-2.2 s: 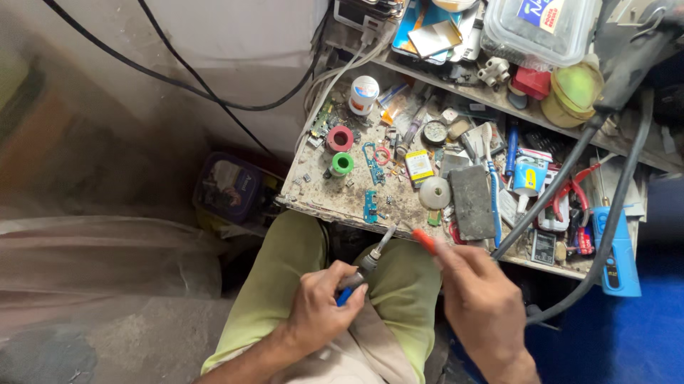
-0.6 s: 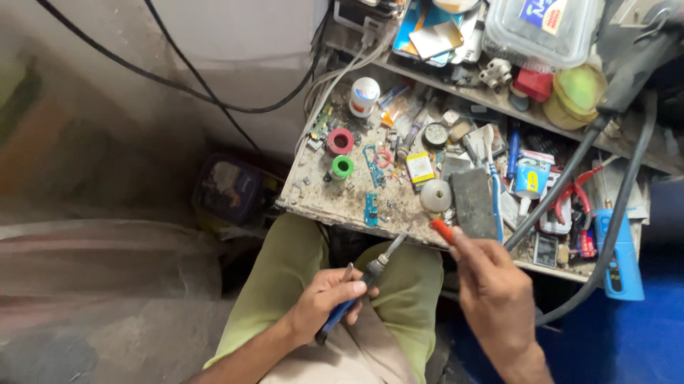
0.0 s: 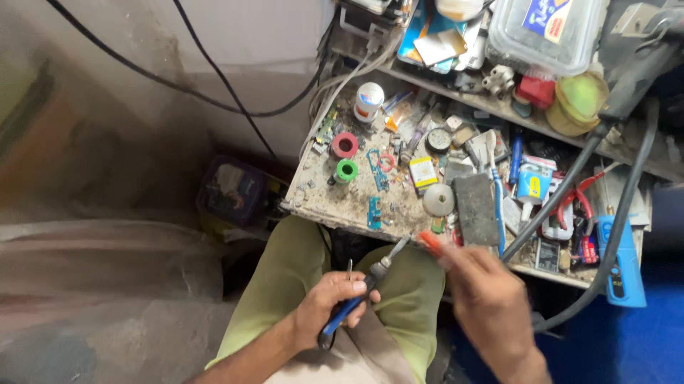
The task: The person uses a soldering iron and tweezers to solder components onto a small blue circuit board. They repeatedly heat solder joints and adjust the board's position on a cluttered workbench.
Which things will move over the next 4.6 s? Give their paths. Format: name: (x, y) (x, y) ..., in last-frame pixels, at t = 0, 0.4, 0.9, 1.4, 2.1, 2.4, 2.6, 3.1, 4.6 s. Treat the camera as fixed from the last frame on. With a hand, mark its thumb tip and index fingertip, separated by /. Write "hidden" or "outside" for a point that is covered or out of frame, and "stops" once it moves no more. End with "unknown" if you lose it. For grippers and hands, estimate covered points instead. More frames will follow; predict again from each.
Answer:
blue-handled soldering iron: (369, 282) (378, 281) (397, 288) (438, 272) (429, 273) (421, 278) (418, 276) stops
orange utility knife: (438, 247) (513, 200) (491, 206) stops
metal tweezers: (349, 271) (351, 289) (382, 318) (278, 249) (323, 222) (340, 223) (339, 223) (340, 225) (338, 229)
left hand: (360, 285)/(372, 300) (377, 300)/(376, 291) (386, 325)/(380, 239) (279, 227)/(324, 206) (350, 223)/(354, 209) (360, 217)/(363, 205) (361, 219)/(364, 207) (361, 221)/(364, 209) (354, 225)/(363, 212)
right hand: (453, 268)/(440, 240) (512, 228)/(529, 202) (373, 316)/(398, 298) (437, 280)/(461, 256) (419, 268)/(436, 257) (414, 271)/(426, 263) (411, 271)/(423, 263) stops

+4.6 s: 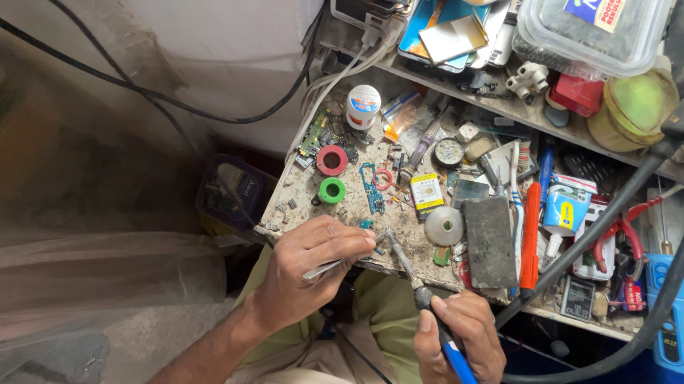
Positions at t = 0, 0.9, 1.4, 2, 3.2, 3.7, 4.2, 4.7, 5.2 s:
blue-handled soldering iron: (433, 317) (447, 325) (435, 315) (433, 311) (442, 319) (442, 318) (477, 309) (465, 284) (514, 326)
metal tweezers: (338, 262) (334, 261) (336, 260) (334, 261) (333, 257) (330, 257) (282, 241) (324, 216) (328, 228)
left hand: (358, 256)/(367, 245) (364, 254)/(366, 242) (362, 252)/(368, 240) (361, 252)/(367, 241) (363, 251)/(366, 239) (362, 250)/(365, 239) (319, 244)/(316, 224) (319, 250)/(306, 201) (304, 260)/(327, 228)
right hand: (425, 311)/(439, 302) (444, 322)/(457, 314) (429, 309)/(442, 301) (426, 305)/(440, 294) (437, 312)/(451, 302) (438, 314)/(452, 304) (455, 334)/(480, 292) (418, 273)/(433, 265) (469, 304)/(489, 297)

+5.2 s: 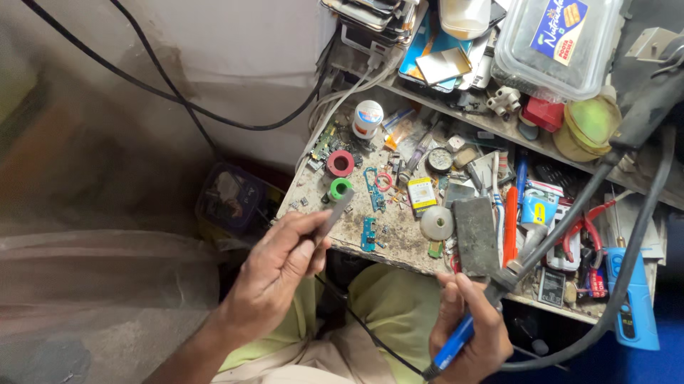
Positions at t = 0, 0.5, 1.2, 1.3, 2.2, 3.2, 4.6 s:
blue-handled soldering iron: (486, 300) (468, 317) (491, 318) (521, 309) (537, 267) (507, 177) (480, 266)
metal tweezers: (330, 219) (408, 308) (433, 290) (459, 278) (471, 235) (465, 173) (423, 238)
left hand: (310, 246)/(329, 220) (377, 314)/(400, 291) (380, 271)/(371, 236) (379, 262)/(361, 229) (371, 242)/(356, 225) (439, 206)/(422, 189) (371, 234)/(365, 222)
right hand: (449, 285)/(465, 276) (409, 319)/(433, 314) (439, 304)/(459, 304) (462, 294)/(485, 293) (474, 258)/(503, 250) (470, 188)/(480, 176) (439, 256)/(450, 252)

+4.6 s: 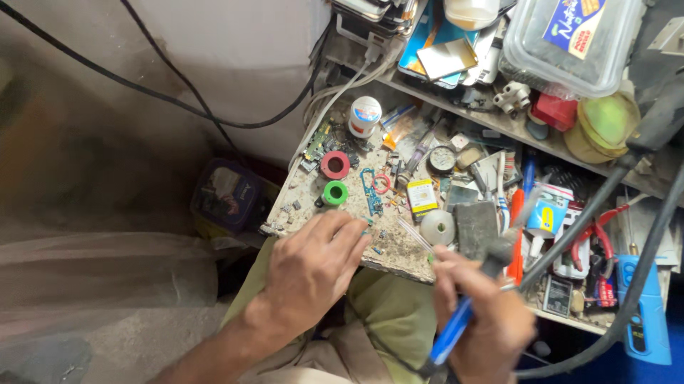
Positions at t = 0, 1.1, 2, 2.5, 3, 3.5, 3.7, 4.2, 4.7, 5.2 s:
blue-handled soldering iron: (486, 277) (417, 294) (535, 269) (479, 255) (423, 301) (461, 325) (459, 326) (474, 327) (525, 343) (531, 354)
metal tweezers: (424, 244) (388, 254) (481, 226) (440, 233) (414, 244) (414, 244) (414, 244) (414, 244) (414, 244) (440, 257)
left hand: (368, 240)/(362, 227) (365, 255)/(351, 241) (367, 253)/(351, 242) (367, 254)/(350, 244) (366, 254)/(350, 242) (363, 251)/(350, 240) (363, 251)/(349, 241) (362, 251)/(348, 243) (370, 257)/(358, 250) (422, 245)/(428, 235)
right hand: (441, 264)/(453, 261) (406, 292)/(391, 274) (481, 250)/(502, 243) (434, 238)/(455, 234) (412, 312)/(427, 283) (464, 325)/(459, 307) (467, 325)/(468, 311) (486, 322)/(481, 315) (541, 345)/(523, 335) (551, 355)/(527, 343)

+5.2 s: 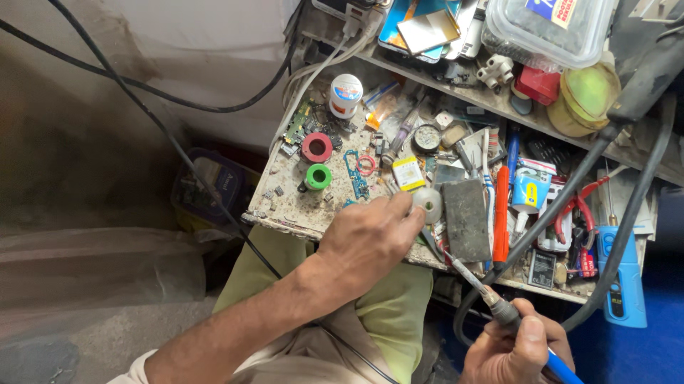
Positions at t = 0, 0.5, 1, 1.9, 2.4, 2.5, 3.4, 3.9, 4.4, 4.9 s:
blue-handled soldering iron: (518, 327) (473, 306) (454, 291) (452, 293) (450, 293) (443, 294) (410, 275) stops
metal tweezers: (425, 237) (410, 216) stops
small blue circuit board: (348, 204) (344, 212) (342, 215) stops
left hand: (406, 225)/(413, 215) (343, 235)/(339, 225) (343, 253)/(336, 237) stops
right hand: (537, 328)/(514, 318) (484, 297)/(474, 295) (462, 284)/(463, 279) (458, 284)/(458, 281) (459, 289)/(452, 280) (444, 291)/(441, 267) (402, 269)/(413, 252) stops

